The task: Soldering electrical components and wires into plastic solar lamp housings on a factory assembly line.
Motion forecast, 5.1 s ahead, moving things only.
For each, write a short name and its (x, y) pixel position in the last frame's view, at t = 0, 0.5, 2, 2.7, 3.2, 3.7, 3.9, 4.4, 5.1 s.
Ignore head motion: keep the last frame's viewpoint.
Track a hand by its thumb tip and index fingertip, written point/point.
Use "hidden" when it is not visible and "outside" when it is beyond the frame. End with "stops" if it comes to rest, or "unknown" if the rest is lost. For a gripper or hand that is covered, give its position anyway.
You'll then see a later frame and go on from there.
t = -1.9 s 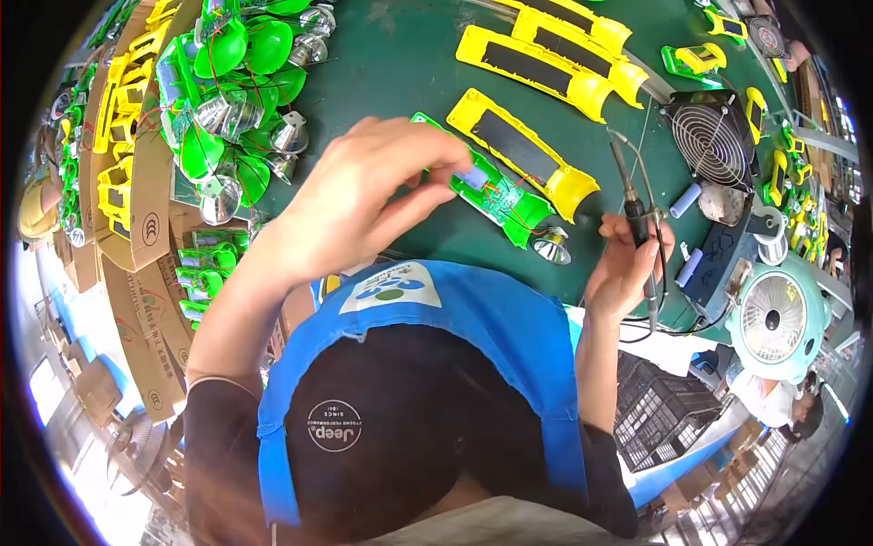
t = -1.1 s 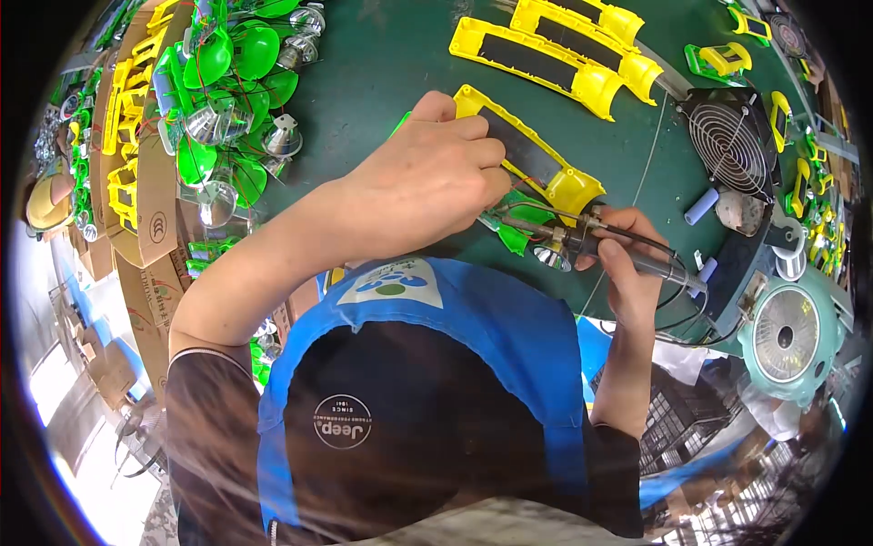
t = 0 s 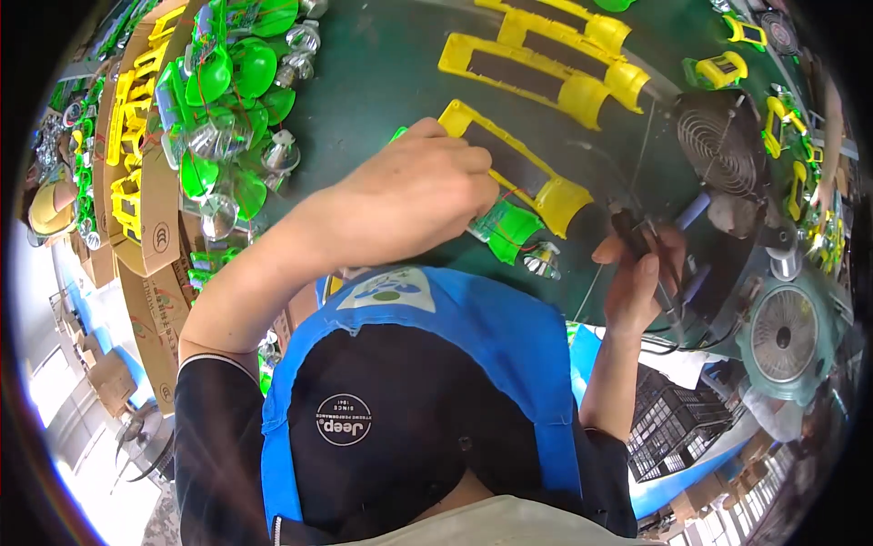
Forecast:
soldering iron with solder feed tube: (636, 239) (605, 144) (590, 203) (618, 268) (598, 256) (595, 254) (591, 255) (599, 254) (646, 251)
green lamp housing with battery and reflector: (494, 221) (469, 227) outside stops
yellow cover with solar panel: (516, 164) (476, 179) outside stops
green lamp housing with battery and reflector: hidden hidden (392, 139) (489, 187) (495, 181) (474, 173) stops
yellow cover with solar panel: (520, 76) (519, 77) (517, 141) (504, 109) stops
left hand: (467, 200)/(473, 196) (416, 214)/(432, 176) (418, 182)/(411, 113) (495, 188)/(519, 171) (487, 183)/(492, 176) (487, 187)/(491, 177) (486, 185)/(489, 178) (488, 183)/(494, 175) (490, 190)/(502, 178)
right hand: (649, 258)/(642, 225) (579, 133)/(610, 113) (565, 182)/(598, 169) (639, 288)/(633, 267) (603, 256)/(604, 249) (596, 257)/(600, 251) (594, 257)/(599, 251) (608, 260)/(607, 250) (661, 272)/(661, 248)

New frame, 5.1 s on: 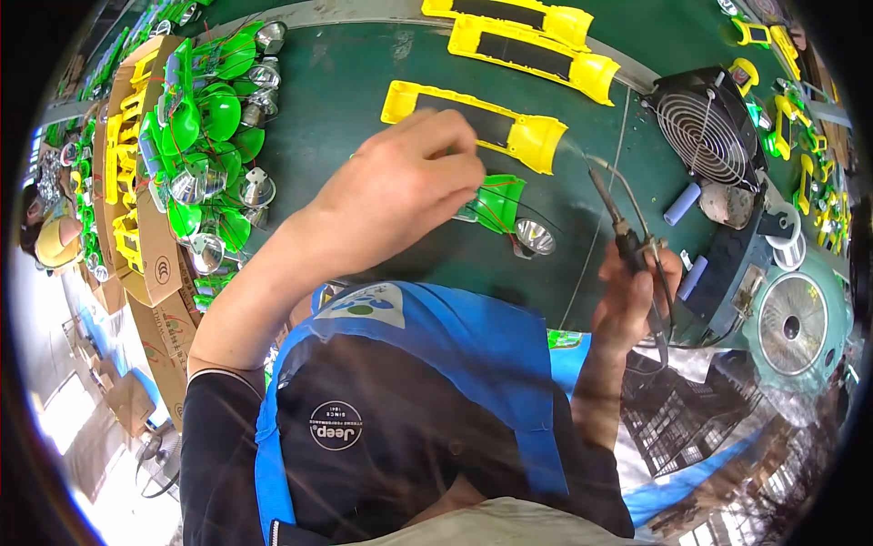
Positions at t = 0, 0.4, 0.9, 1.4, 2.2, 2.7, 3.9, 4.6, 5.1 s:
soldering iron with solder feed tube: (632, 253) (662, 234) (581, 180) (609, 205) (582, 189) (579, 189) (610, 203) (587, 161) (628, 222)
yellow cover with solar panel: (471, 121) (471, 121) (494, 141) (518, 152) (512, 154) (517, 157) (518, 156) (500, 155) (486, 163)
left hand: (457, 205)/(465, 192) (533, 204)/(532, 198) (456, 148)/(456, 148) (448, 149)/(443, 147) (469, 118)/(460, 123) (466, 116)/(462, 122) (461, 121)/(456, 123) (513, 197)/(515, 189) (491, 181)/(494, 177)
right hand: (646, 275)/(649, 248) (671, 267)/(678, 230) (559, 193)/(585, 173) (598, 224)/(625, 209) (577, 184)/(580, 178) (591, 187)/(595, 181) (634, 221)/(628, 200) (611, 183)/(600, 157) (651, 220)/(632, 207)

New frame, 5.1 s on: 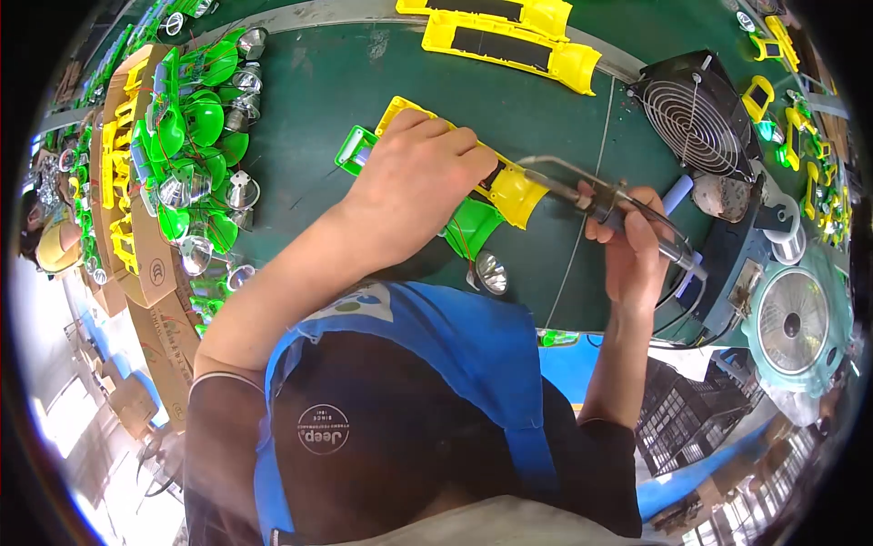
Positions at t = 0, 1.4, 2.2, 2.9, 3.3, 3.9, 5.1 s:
soldering iron with solder feed tube: (614, 217) (605, 213) (596, 203) (593, 225) (571, 233) (555, 238) (618, 231)
green lamp housing with battery and reflector: (430, 198) (430, 198) (430, 198) (422, 204) (435, 215) (422, 207) (422, 207)
yellow cover with solar panel: (467, 160) (469, 160) (462, 163) (450, 152) stops
left hand: (469, 177)/(472, 173) (474, 177)/(474, 176) (418, 160)/(411, 137) (401, 207)/(404, 201) (409, 209)/(411, 206) (413, 202)/(407, 205) (432, 167)/(429, 152)
right hand: (637, 214)/(619, 202) (604, 236)/(623, 214) (606, 223)/(615, 198) (617, 245)/(612, 219) (583, 226)/(572, 211) (554, 233)/(557, 222) (642, 242)/(631, 213)

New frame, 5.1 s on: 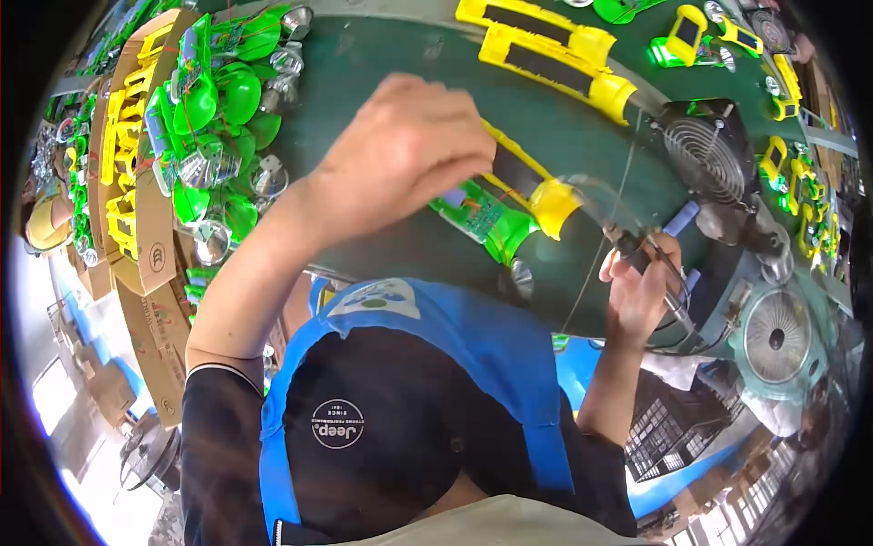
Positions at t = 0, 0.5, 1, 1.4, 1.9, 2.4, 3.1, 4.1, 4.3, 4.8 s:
soldering iron with solder feed tube: (632, 250) (640, 138) (622, 208) (622, 200) (625, 195) (679, 283) (613, 147) (574, 301) stops
green lamp housing with battery and reflector: (471, 212) (470, 237) outside outside outside outside hidden hidden hidden hidden
yellow cover with solar panel: (516, 171) (480, 200) outside outside outside hidden hidden hidden hidden hidden
green lamp housing with battery and reflector: hidden (642, 0) (642, 0) (645, 5) (443, 143) (474, 179) (501, 199) (497, 225) stops
yellow cover with solar panel: (552, 70) (551, 74) (540, 150) (541, 151) (535, 134) (620, 187) (564, 102) (567, 189) stops
left hand: (476, 181)/(477, 166) (418, 227)/(445, 190) outside (639, 14)/outside (495, 165)/(488, 79) (428, 196)/(450, 175) (493, 209)/(499, 198) (485, 233)/(494, 232) stops
right hand: (654, 261)/(641, 234) (618, 133)/(653, 123) (605, 200)/(629, 188) (600, 204)/(629, 192) (609, 187)/(630, 169) (658, 306)/(685, 274) (597, 154)/(617, 138) (586, 309)/(590, 300) (579, 308)/(587, 299) (570, 310)/(584, 304)

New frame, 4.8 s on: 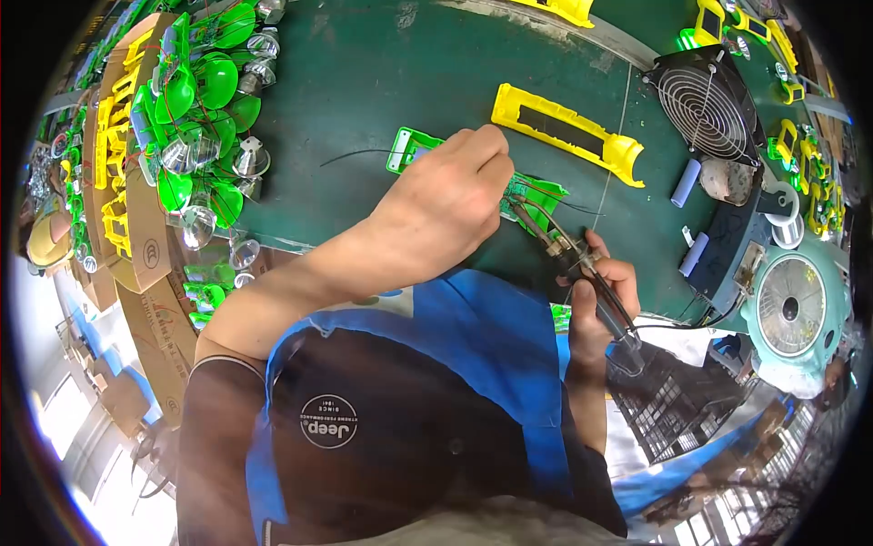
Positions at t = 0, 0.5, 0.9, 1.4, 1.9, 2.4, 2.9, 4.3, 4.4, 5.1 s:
soldering iron with solder feed tube: (581, 268) (597, 262) (650, 213) (639, 157) (633, 190) (627, 184) (622, 185) (641, 194) (651, 193) (621, 160)
yellow cover with solar panel: (563, 132) (563, 132) (563, 132) (565, 135) (558, 142) (555, 146) (555, 148) (557, 144) (560, 143) (515, 139)
left hand: (484, 194)/(492, 187) (480, 193)/(490, 184) (481, 192)/(490, 184) (568, 223)/(577, 210) (486, 123)/(487, 118) (504, 120)/(496, 120) (502, 123)/(497, 122) (495, 114)/(507, 107) (468, 140)/(483, 129) (518, 161)/(526, 158)
right hand: (578, 275)/(592, 269) (611, 278)/(613, 262) (638, 230)/(664, 219) (620, 171)/(648, 158) (626, 197)/(643, 182) (624, 175)/(620, 172) (618, 179)/(616, 174) (657, 211)/(655, 193) (665, 215)/(667, 196) (650, 187)/(635, 158)

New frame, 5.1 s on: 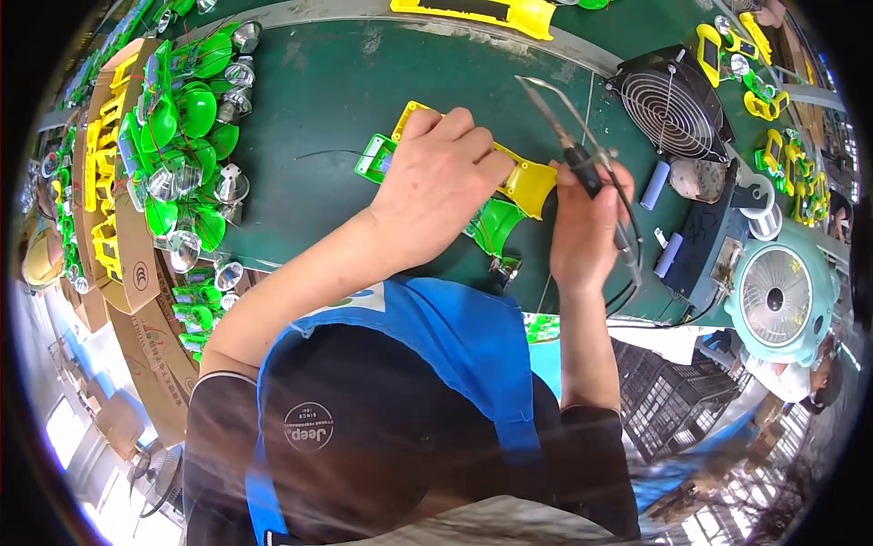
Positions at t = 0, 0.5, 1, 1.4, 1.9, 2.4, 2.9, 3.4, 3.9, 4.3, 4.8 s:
soldering iron with solder feed tube: (584, 169) (604, 211) (613, 226) (575, 192) (591, 191) (609, 218) (595, 232) (574, 237) (585, 240) (601, 235) (586, 95)
green lamp housing with battery and reflector: (450, 198) (450, 198) (450, 198) (450, 198) (450, 198) (439, 195) (467, 211) (473, 218) (473, 218) (473, 218) (460, 223)
yellow cover with solar panel: (477, 157) (478, 158) (473, 158) (478, 153) (479, 152) (477, 149) (477, 149) (477, 149) (477, 149) (477, 149) (461, 186)
left hand: (483, 177)/(490, 174) (488, 166)/(484, 168) (486, 170)/(487, 169) (486, 173)/(486, 170) (392, 171)/(406, 97) (361, 194)/(387, 182) (440, 216)/(447, 216) (440, 216)/(446, 216) (446, 211)/(446, 214) (452, 203)/(454, 202) (417, 196)/(432, 171)
right hand: (614, 193)/(598, 166) (606, 204)/(603, 195) (626, 223)/(620, 212) (577, 213)/(592, 190) (602, 209)/(606, 190) (630, 239)/(624, 215) (606, 228)/(592, 214) (576, 232)/(575, 219) (595, 233)/(588, 220) (621, 230)/(608, 212) (566, 99)/(593, 76)

